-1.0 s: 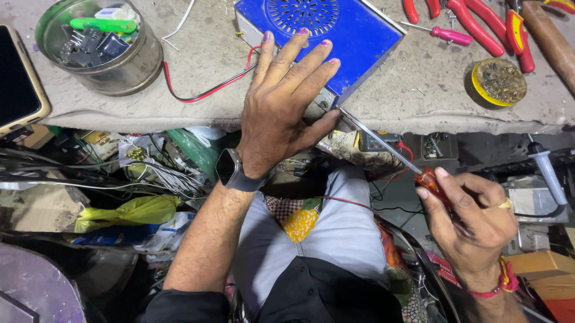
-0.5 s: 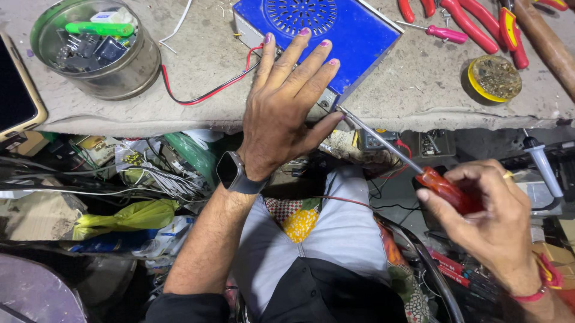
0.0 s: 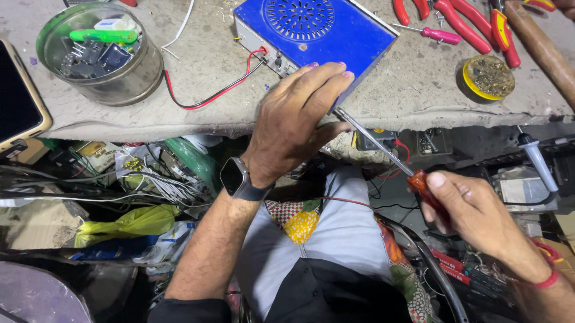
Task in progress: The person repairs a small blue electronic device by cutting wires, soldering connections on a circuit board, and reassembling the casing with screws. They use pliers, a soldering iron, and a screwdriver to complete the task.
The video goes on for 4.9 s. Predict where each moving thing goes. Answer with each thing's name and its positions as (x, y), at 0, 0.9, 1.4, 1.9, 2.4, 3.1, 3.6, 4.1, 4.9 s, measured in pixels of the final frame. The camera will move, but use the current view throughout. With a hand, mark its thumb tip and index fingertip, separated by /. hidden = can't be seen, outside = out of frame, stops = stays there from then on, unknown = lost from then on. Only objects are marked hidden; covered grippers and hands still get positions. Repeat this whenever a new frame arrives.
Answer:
blue electronic device: (315, 43) (315, 43) (312, 30) (293, 34) (282, 53) (301, 52) (308, 40) (302, 40) (302, 40)
large screwdriver with red translucent handle: (411, 174) (413, 179) (536, 34) outside stops
left hand: (350, 130)/(349, 78) (337, 117)/(344, 83) (359, 94)/(351, 48) (384, 40)/(373, 11) (324, 134)/(344, 90) (246, 43)/outside (318, 104)/(327, 57) (315, 120)/(326, 69) (309, 120)/(340, 70)
right hand: (427, 190)/(427, 189) (432, 192)/(422, 199) (539, 59)/(557, 38) (444, 34)/(435, 23) (440, 22)/(434, 15) (378, 140)/(380, 130) (407, 66)/(404, 66) (378, 56)/(380, 49) (337, 115)/(343, 107)

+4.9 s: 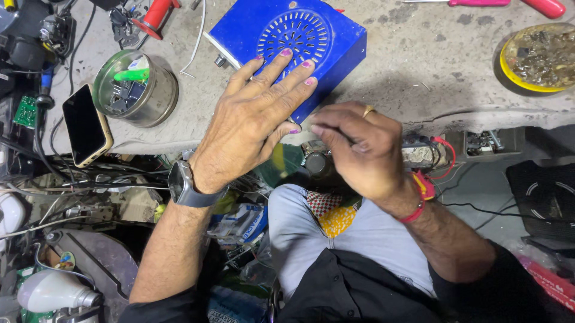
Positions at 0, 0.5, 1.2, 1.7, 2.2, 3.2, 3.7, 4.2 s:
left hand: (295, 130)/(314, 79) (281, 122)/(314, 79) (291, 125)/(313, 80) (291, 125)/(313, 78) (290, 125)/(312, 79) (289, 127)/(313, 80) (299, 132)/(309, 80) (326, 109)/(322, 56)
right hand: (321, 124)/(322, 117) (311, 122)/(331, 106) (305, 118)/(319, 108) (311, 122)/(309, 116) (311, 123)/(310, 117) (303, 115)/(318, 118) (310, 109)/(323, 118) unknown

